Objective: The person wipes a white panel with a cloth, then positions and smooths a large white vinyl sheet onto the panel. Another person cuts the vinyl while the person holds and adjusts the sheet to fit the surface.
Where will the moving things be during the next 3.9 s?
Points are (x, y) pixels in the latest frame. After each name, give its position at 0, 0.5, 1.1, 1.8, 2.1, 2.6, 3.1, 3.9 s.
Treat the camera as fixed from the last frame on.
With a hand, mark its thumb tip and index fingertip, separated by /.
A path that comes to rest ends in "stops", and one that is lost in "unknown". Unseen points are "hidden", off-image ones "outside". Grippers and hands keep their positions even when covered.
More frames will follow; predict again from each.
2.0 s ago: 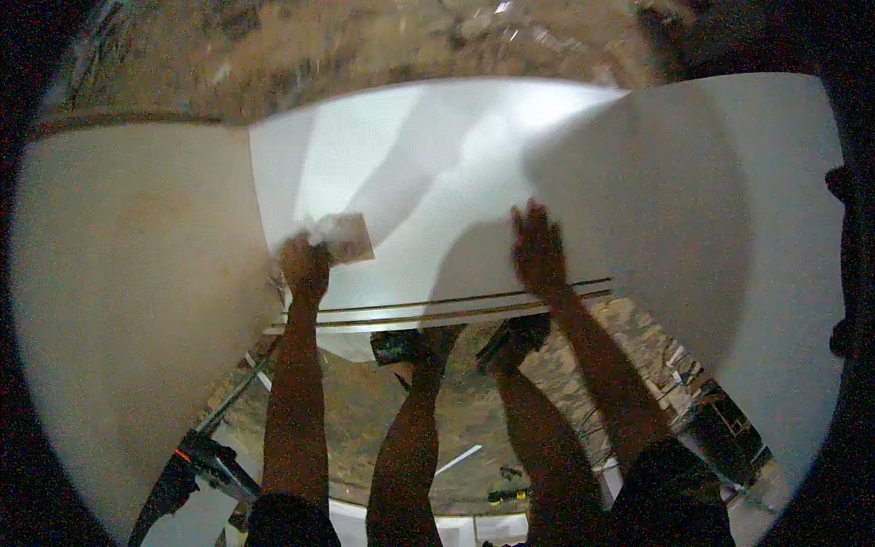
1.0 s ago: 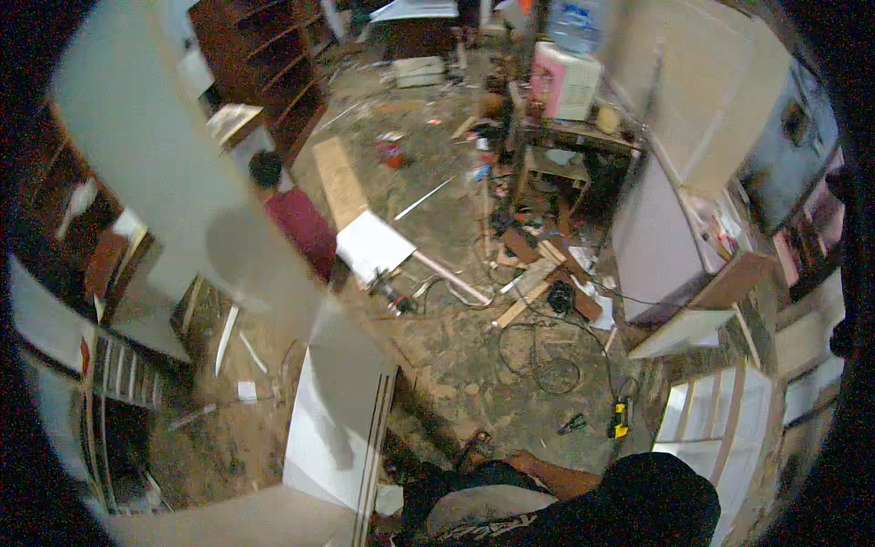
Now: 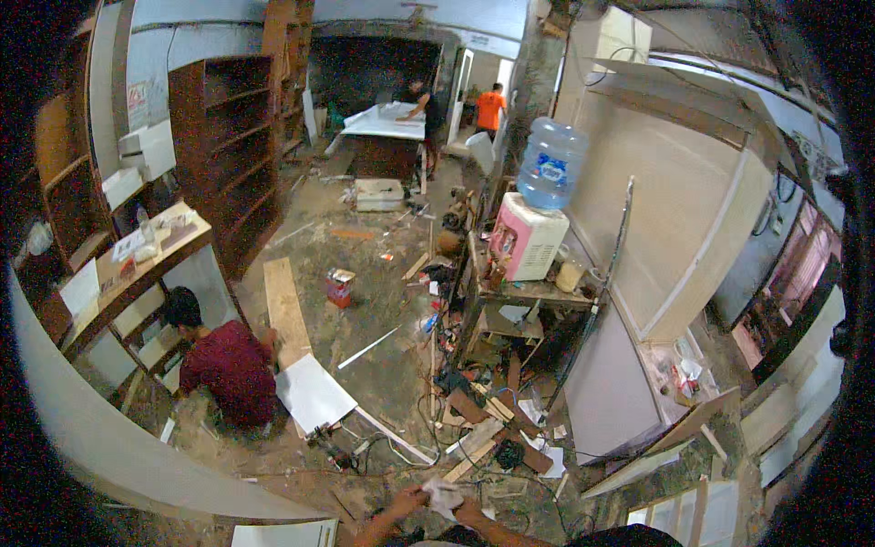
white wiping cloth: (442, 496) (497, 494) (467, 440) (446, 376) (438, 350) (425, 310) (443, 229) (388, 219)
left hand: (431, 494)/(427, 493) (341, 519)/(336, 521) (353, 473)/(348, 475) (332, 382)/(333, 387) (331, 404)/(332, 409) (333, 339)/(333, 344) (321, 298)/(323, 306) (373, 227)/(381, 229)
right hand: (444, 502)/(444, 503) (511, 511)/(516, 513) (475, 436)/(479, 437) (468, 387)/(473, 387) (462, 383)/(467, 384) (424, 316)/(431, 316) (433, 239)/(436, 238) (390, 201)/(387, 210)

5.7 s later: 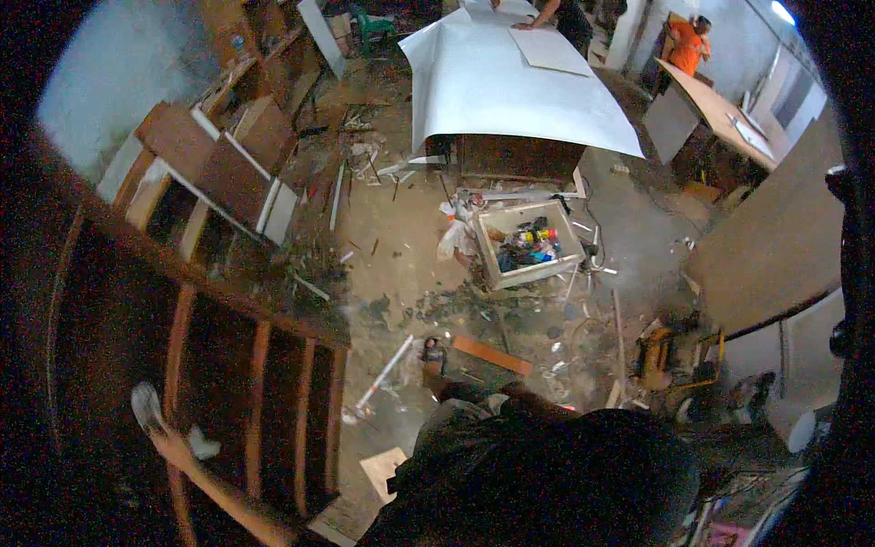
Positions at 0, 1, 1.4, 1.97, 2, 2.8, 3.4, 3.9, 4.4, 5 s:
large white vinyl sheet: (509, 96) (463, 69) (453, 67) (455, 81) (455, 85) (462, 97) (469, 106) (467, 107) (452, 84) (446, 57)
left hand: (157, 416)/(149, 418) (315, 224)/(312, 224) (317, 195)/(316, 196) (315, 158)/(315, 161) (314, 157)/(315, 160) (337, 94)/(337, 96) (375, 60)/(378, 63) (375, 65)/(377, 75) (374, 66)/(371, 73) (417, 32)/(422, 28)
right hand: (486, 397)/(491, 392) (407, 142)/(410, 135) (413, 115)/(418, 106) (394, 120)/(401, 126) (394, 125)/(400, 132) (428, 131)/(422, 131) (411, 138)/(406, 140) (404, 141)/(400, 143) (384, 137)/(381, 143) (379, 141)/(378, 147)

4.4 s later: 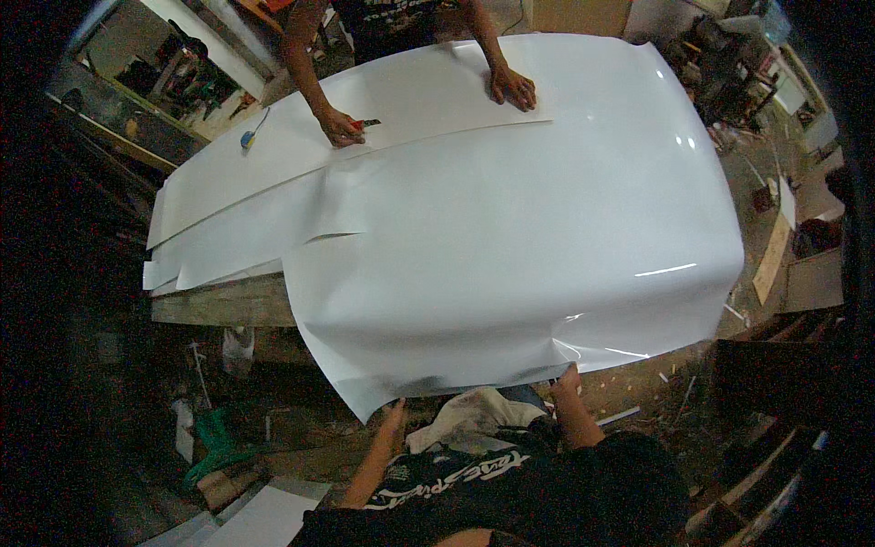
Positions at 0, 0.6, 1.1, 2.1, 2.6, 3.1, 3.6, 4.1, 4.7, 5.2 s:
large white vinyl sheet: (499, 253) (512, 260) (524, 255) (526, 254) (515, 261) (506, 259) (510, 274) (503, 264) (517, 264) (523, 250)
left hand: (399, 391)/(399, 392) (390, 318)/(362, 305) (407, 303)/(387, 281) (412, 297)/(392, 276) (417, 305)/(396, 284) (421, 305)/(400, 285) (427, 311)/(405, 291) (423, 311)/(401, 291) (437, 266)/(412, 238) (439, 231)/(413, 207)
right hand: (577, 361)/(566, 364) (594, 367)/(587, 367) (594, 366)/(586, 365) (592, 361)/(589, 363) (598, 365)/(591, 367) (603, 367)/(593, 368) (608, 365)/(602, 367) (602, 365)/(603, 365) (606, 368)/(599, 372) (604, 378)/(597, 382)

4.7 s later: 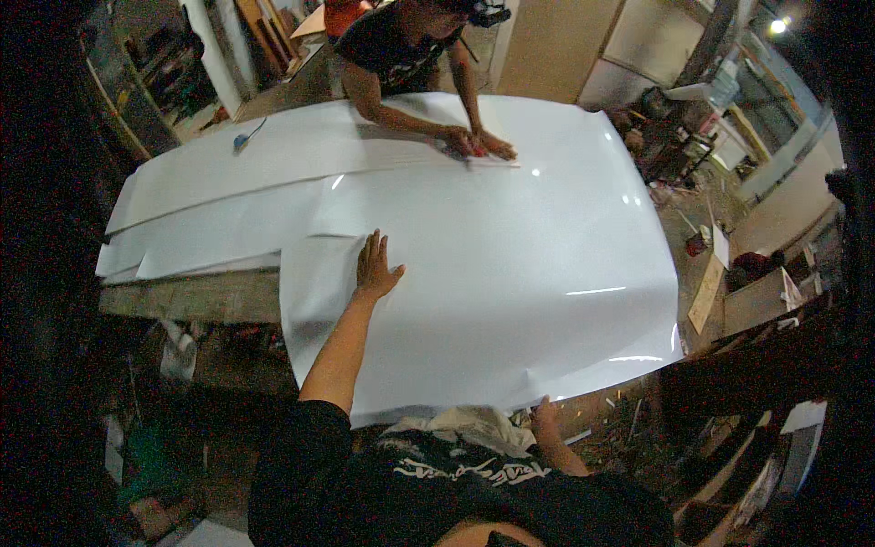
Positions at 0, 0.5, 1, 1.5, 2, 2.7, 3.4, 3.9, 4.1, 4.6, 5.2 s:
large white vinyl sheet: (472, 273) (477, 264) (479, 267) (480, 263) (494, 268) (477, 262) (482, 253) (481, 249) (485, 247) (482, 247) (487, 255)
left hand: (402, 266)/(383, 237) (404, 240)/(384, 217) unknown
right hand: (549, 393)/(542, 399) (549, 402)/(541, 408) (546, 398)/(538, 405) (543, 401)/(538, 406) (535, 399)/(528, 406) (520, 388)/(519, 392) (527, 377)/(521, 384) (529, 380)/(524, 391) stops

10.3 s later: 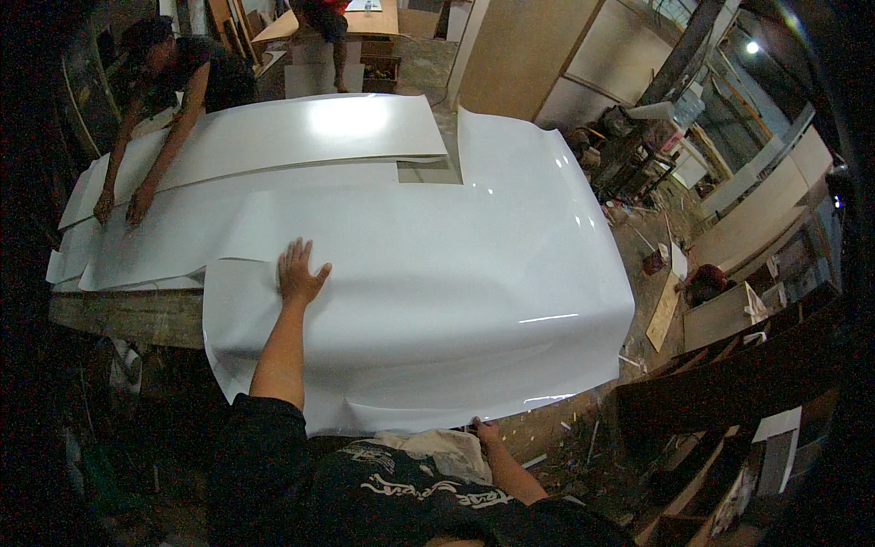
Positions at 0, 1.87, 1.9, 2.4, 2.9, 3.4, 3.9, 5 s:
large white vinyl sheet: (410, 280) (399, 319) (400, 324) (396, 351) (401, 345) (386, 331) (386, 325) (394, 298)
left hand: (329, 266)/(307, 240) (336, 409)/(317, 377) (339, 425)/(319, 393) (312, 475)/(315, 460) (281, 440)/(289, 431) (325, 472)/(325, 465) (350, 469)/(341, 454) (340, 474)/(335, 471)
right hand: (475, 418)/(481, 423) (524, 424)/(524, 432) (525, 422)/(525, 431) (527, 419)/(526, 430) (559, 376)/(553, 376) (512, 418)/(509, 427) (486, 404)/(483, 408) (474, 404)/(470, 407)

